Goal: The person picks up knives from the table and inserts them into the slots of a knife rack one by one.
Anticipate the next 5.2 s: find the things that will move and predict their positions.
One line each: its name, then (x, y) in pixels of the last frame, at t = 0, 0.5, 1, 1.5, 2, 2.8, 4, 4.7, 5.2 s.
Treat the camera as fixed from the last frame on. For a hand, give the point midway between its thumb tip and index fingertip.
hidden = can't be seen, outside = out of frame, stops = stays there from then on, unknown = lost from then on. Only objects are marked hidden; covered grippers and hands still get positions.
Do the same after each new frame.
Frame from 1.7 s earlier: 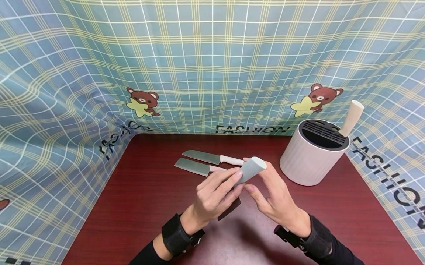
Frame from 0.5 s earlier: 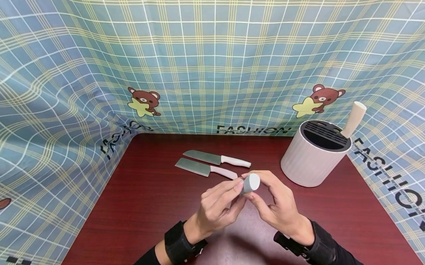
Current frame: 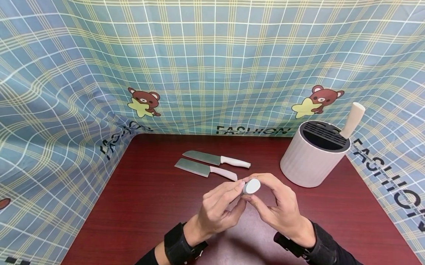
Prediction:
knife with blue-grey handle: (247, 191) (248, 189) (254, 178) (259, 168) (277, 143) (306, 115) (330, 91) (337, 94) (338, 96)
right hand: (250, 189) (251, 190) (257, 180) (264, 167) (284, 138) (317, 98) (345, 66) (351, 67) (352, 68)

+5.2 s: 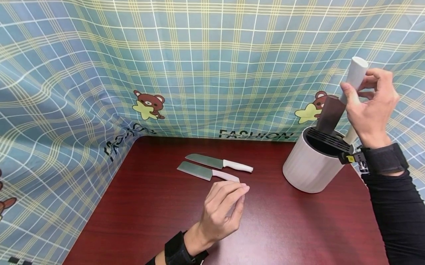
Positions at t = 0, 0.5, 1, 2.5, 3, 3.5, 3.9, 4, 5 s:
knife with blue-grey handle: (342, 102) (340, 103) (333, 106) (326, 118) (325, 121) (325, 122) (325, 121) (325, 121) (321, 120)
right hand: (356, 75) (352, 77) (343, 82) (334, 103) (331, 108) (330, 112) (329, 114) (330, 115) (326, 113)

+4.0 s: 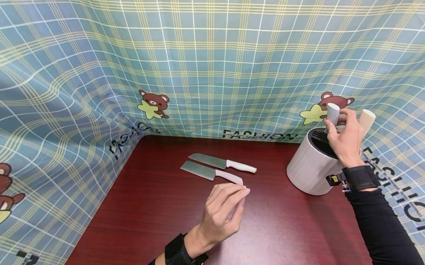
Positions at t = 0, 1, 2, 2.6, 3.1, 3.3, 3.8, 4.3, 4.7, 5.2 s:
left hand: (246, 195) (245, 195) (245, 194) (244, 190) (245, 188) (244, 186) (241, 179) (240, 168) (237, 162) (232, 161)
right hand: (336, 115) (331, 113) (312, 116) (292, 132) (278, 150) (275, 157) (270, 166) (270, 169) (270, 169) (266, 173)

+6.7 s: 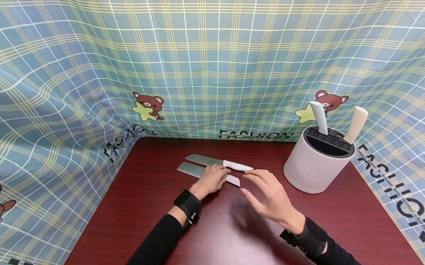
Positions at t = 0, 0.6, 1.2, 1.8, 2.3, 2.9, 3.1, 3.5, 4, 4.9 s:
cleaver with pale pink handle: (210, 174) (210, 174) (210, 175) (210, 175) (208, 175) (203, 173) (203, 172) (202, 168) (204, 164) (210, 157)
left hand: (228, 176) (227, 179) (226, 179) (225, 178) (223, 177) (219, 172) (217, 169) (215, 164) (215, 159) (219, 150)

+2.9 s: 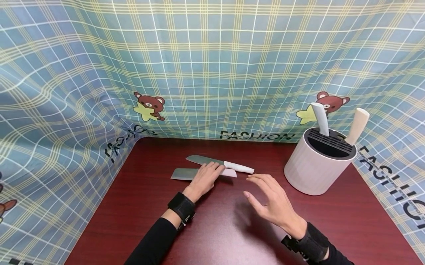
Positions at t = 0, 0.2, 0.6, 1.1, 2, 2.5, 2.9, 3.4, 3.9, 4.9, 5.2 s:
cleaver with pale pink handle: (205, 174) (205, 172) (205, 169) (207, 165) (211, 157) (215, 158) (220, 159) (223, 161) (226, 161) (238, 173) (242, 178)
left hand: (219, 172) (218, 170) (215, 165) (216, 160) (220, 151) (223, 151) (228, 154) (230, 155) (232, 156) (242, 168) (245, 173)
right hand: (247, 186) (247, 186) (247, 186) (248, 185) (252, 183) (254, 181) (253, 179) (253, 178) (253, 176) stops

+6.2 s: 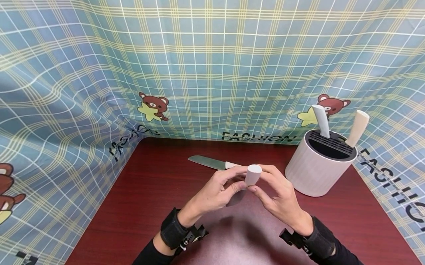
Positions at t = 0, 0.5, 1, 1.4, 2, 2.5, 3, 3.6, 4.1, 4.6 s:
cleaver with pale pink handle: (249, 183) (249, 187) (250, 189) (250, 190) (252, 190) (261, 183) (280, 171) (298, 158) (324, 145) (342, 133)
left hand: (252, 179) (252, 185) stops
right hand: (251, 182) (253, 186) (252, 188) (252, 188) (253, 188) (265, 181) (286, 166) (309, 147) (339, 131) (361, 117)

